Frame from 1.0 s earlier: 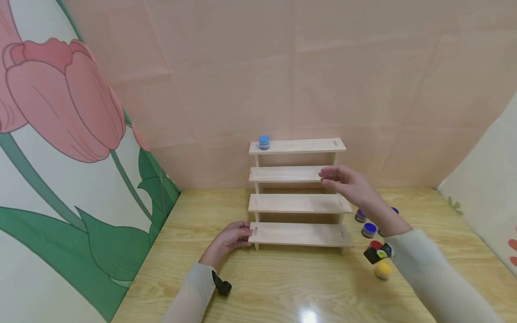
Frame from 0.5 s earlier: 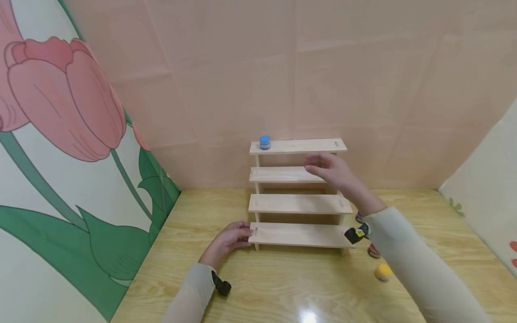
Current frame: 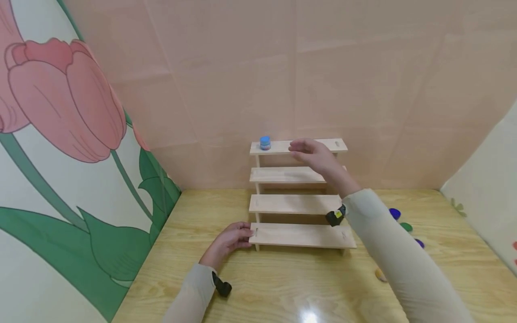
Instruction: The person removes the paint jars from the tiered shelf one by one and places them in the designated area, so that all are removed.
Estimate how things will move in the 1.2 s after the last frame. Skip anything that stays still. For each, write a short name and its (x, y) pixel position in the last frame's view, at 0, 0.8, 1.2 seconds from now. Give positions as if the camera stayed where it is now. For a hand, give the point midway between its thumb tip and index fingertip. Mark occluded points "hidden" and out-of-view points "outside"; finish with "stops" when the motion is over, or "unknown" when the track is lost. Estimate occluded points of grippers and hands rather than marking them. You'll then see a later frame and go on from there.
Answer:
right hand: (301, 149) (286, 141) unknown

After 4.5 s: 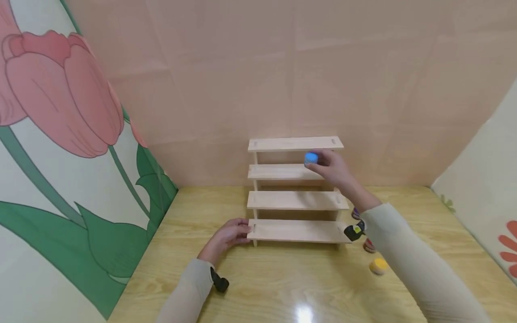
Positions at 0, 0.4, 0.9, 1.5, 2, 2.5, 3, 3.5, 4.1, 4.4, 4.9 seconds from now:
light blue paint jar: (311, 160) (325, 169) (348, 182) (376, 202) (390, 215) (406, 227) (412, 239) (410, 247) (407, 259) (404, 262) (401, 263)
right hand: (317, 157) (332, 167) (355, 180) (383, 201) (397, 214) (413, 226) (418, 238) (417, 246) (414, 256) (410, 259) (407, 260)

